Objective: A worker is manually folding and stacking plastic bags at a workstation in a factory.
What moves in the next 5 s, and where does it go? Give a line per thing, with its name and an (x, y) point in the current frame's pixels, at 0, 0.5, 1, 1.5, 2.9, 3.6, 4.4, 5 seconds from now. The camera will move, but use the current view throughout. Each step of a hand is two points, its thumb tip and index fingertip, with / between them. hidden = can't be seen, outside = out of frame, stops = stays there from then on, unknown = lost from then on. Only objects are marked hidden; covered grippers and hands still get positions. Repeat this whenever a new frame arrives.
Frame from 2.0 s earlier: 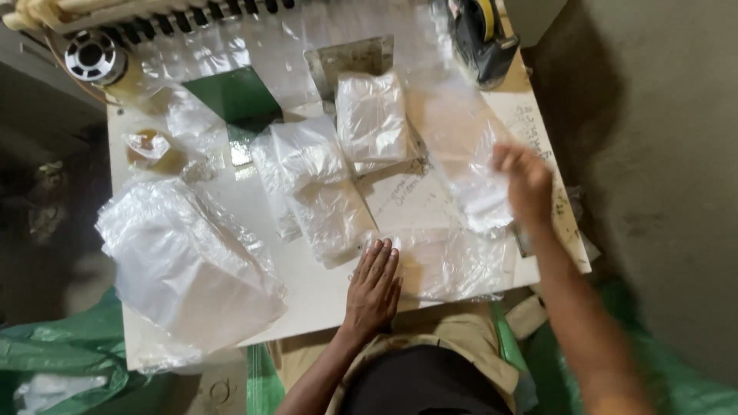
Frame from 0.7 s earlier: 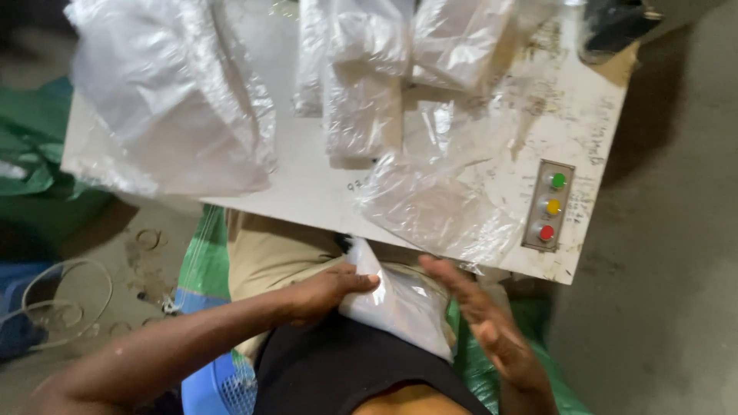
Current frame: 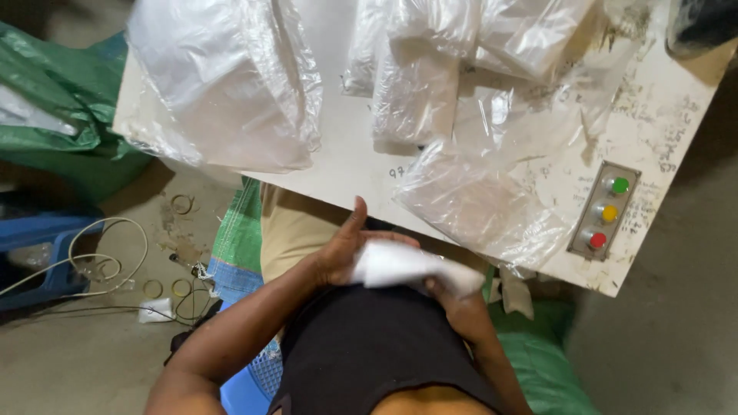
folded stack of clear plastic bags: (413, 267) (467, 197) (458, 191) (478, 222) (475, 212) (484, 220) (488, 241) (520, 229)
single clear wrapping bag: hidden hidden hidden hidden (210, 74) (220, 46) (460, 177) (442, 198)
left hand: (366, 201)/(409, 237) (428, 197)/(430, 149) (463, 204)/(472, 169) (450, 198)/(451, 153) (154, 170)/(125, 183) (264, 117)/(275, 116) (425, 188)/(424, 151) (421, 183)/(413, 180)
right hand: (417, 289)/(428, 253) (460, 224)/(490, 209) (439, 198)/(446, 164) (501, 221)/(496, 206) (471, 225)/(475, 209) (497, 227)/(513, 210) (486, 293)/(478, 230) (523, 245)/(528, 209)

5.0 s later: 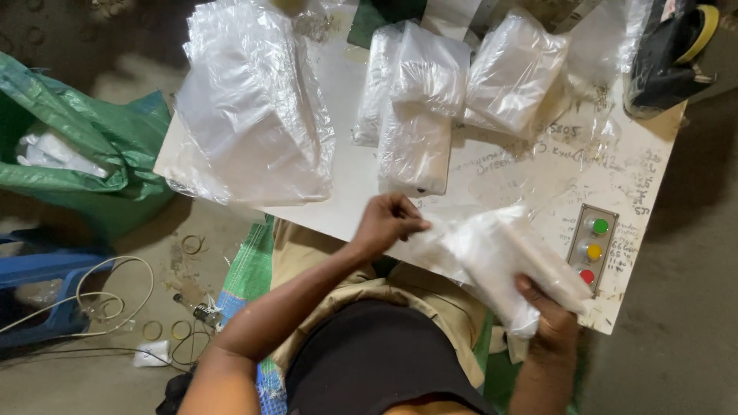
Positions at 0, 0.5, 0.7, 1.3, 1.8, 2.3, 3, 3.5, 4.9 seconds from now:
folded stack of clear plastic bags: (517, 267) (476, 250) (499, 250) (490, 212) (442, 232) (501, 230) (458, 260) (453, 284) (399, 213)
single clear wrapping bag: (444, 236) (482, 216) (489, 210) (502, 205) (471, 244) (522, 229) (469, 249) (461, 282) (403, 209)
left hand: (425, 223)/(418, 220) (440, 219)/(450, 214) (455, 229)/(469, 223) (502, 283)/(499, 282) (530, 344)/(540, 332) (475, 249)/(490, 215) (468, 236)/(480, 209) (469, 251)/(459, 235) (431, 231)/(432, 224)
right hand: (517, 278)/(521, 247) (485, 272)/(487, 245) (484, 253)/(500, 233) (528, 232)/(511, 221) (531, 232)/(512, 219) (453, 224)/(464, 190) (486, 238)/(502, 222) (482, 249)/(487, 245) (562, 158)/(557, 159)

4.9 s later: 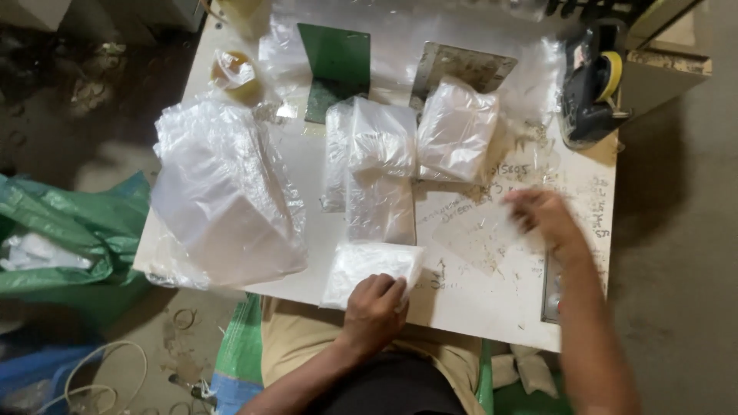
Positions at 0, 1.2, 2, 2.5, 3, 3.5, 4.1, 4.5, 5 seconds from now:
folded stack of clear plastic bags: (371, 274) (388, 164) (390, 149) stops
folded stack of clear plastic bags: (297, 52) (297, 52) (299, 28) (318, 11) (200, 33) (287, 247) (397, 276) (418, 257) (440, 301)
folded stack of clear plastic bags: (525, 69) (525, 69) (518, 59) (503, 36) (534, 131) (526, 198) stops
single clear wrapping bag: (371, 274) (382, 165) hidden hidden hidden hidden hidden hidden hidden
left hand: (402, 291)/(401, 285) (292, 213)/(290, 188) (246, 21)/(289, 61) (328, 6)/(315, 28) (246, 49)/(185, 29) (293, 283)/(282, 259) (382, 263)/(387, 240) (434, 279)/(401, 264) (405, 299)/(420, 292)
right hand: (513, 200)/(509, 201) (398, 205)/(393, 186) (564, 78)/(558, 95) (492, 67)/(514, 66) (546, 178)/(545, 151) (520, 144)/(549, 118) (454, 262)/(420, 257) (424, 274)/(430, 248) (449, 302)/(448, 291)

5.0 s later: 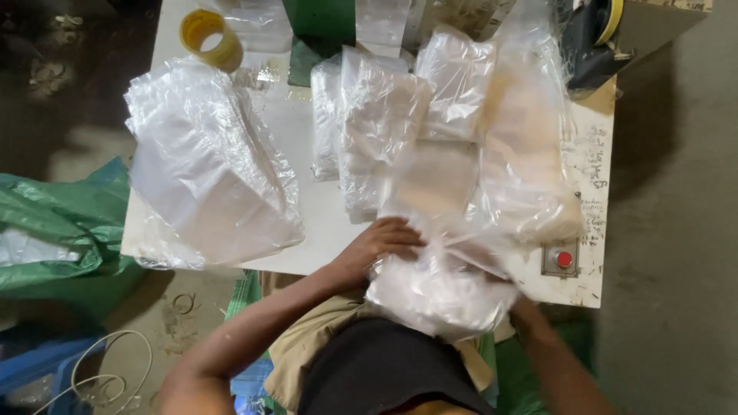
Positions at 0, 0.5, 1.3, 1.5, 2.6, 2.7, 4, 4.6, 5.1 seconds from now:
folded stack of clear plastic bags: (438, 265) (420, 235) (427, 263) (442, 257) (424, 270) (424, 269) hidden (440, 207) (445, 248)
single clear wrapping bag: hidden hidden (202, 186) (203, 189) (407, 242) (407, 239) (435, 203) (444, 194) (460, 232)
left hand: (405, 264)/(420, 257) (415, 230)/(403, 220) (389, 246)/(384, 231) (267, 227)/(255, 231) (368, 239)/(389, 230) (383, 245)/(386, 232) (487, 238)/(489, 232) (493, 256)/(500, 245) (451, 249)/(452, 220)
right hand: (447, 266)/(445, 255) (423, 262)/(424, 231) (438, 264)/(447, 246) (449, 261)/(464, 235) (441, 297)/(436, 266) (438, 299)/(430, 267) unknown

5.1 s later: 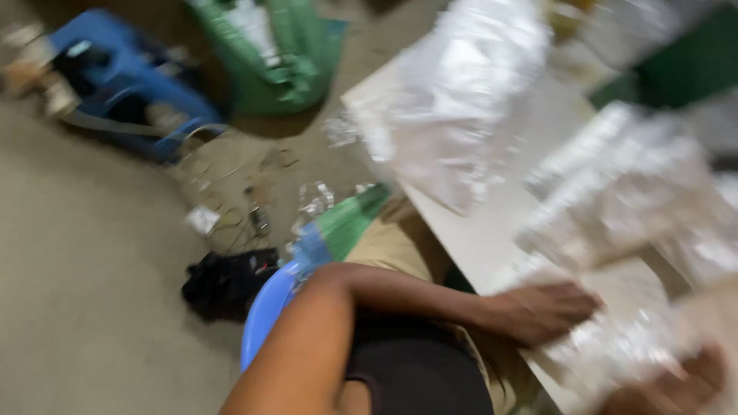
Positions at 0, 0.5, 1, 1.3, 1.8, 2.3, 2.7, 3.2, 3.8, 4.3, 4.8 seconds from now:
folded stack of clear plastic bags: (600, 340) (605, 337) (638, 353) (655, 339) (655, 339) (655, 339) (655, 339) hidden hidden hidden hidden
folded stack of clear plastic bags: (706, 323) (706, 323) (726, 351) outside (553, 392) (499, 384) (577, 372) (583, 332) (573, 341) (568, 351) (585, 334)
single clear wrapping bag: (611, 340) (611, 352) (635, 363) (636, 324) (636, 324) (636, 324) (636, 324) hidden hidden hidden hidden
single clear wrapping bag: hidden hidden hidden hidden hidden hidden hidden hidden hidden (463, 119) (475, 109)
left hand: (566, 340)/(593, 320) (554, 320)/(583, 301) (571, 321)/(598, 314) (673, 390)/(720, 285) (529, 371)/(516, 372) (563, 354)/(557, 348) (522, 330)/(579, 315) (543, 307)/(573, 279) (566, 329)/(590, 285) (547, 333)/(552, 315) (467, 152)/(459, 154)
right hand: (667, 367)/(691, 350) outside (715, 333)/outside (730, 386)/outside outside/(625, 414) outside/(481, 353) outside/(594, 380) (563, 346)/(639, 344) (571, 341)/(619, 363) (566, 367)/(584, 324) (577, 375)/(612, 357)

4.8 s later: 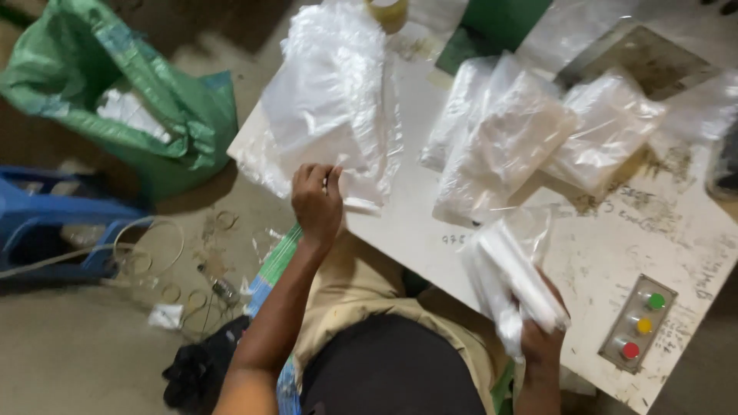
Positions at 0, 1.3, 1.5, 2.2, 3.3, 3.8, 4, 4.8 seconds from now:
folded stack of clear plastic bags: (513, 282) (525, 332) (569, 343) (579, 333) (554, 275) (553, 298) (548, 297) (506, 314)
single clear wrapping bag: (329, 133) (556, 273) (555, 296) (591, 293) (584, 291) (576, 310) (571, 307) (518, 309)
left hand: (340, 172)/(336, 176) (499, 288)/(501, 281) (504, 292)/(486, 282) (557, 321)/(558, 320) (583, 396)/(579, 393) (558, 307)/(565, 271) (545, 294)/(567, 273) (525, 292)/(527, 277)
right hand: (522, 322)/(544, 291) (565, 367)/(578, 348) (543, 343)/(560, 324) (569, 342)/(578, 333) (554, 306)/(580, 293) (674, 314)/(700, 297) (596, 263)/(661, 245) (539, 298)/(556, 281)

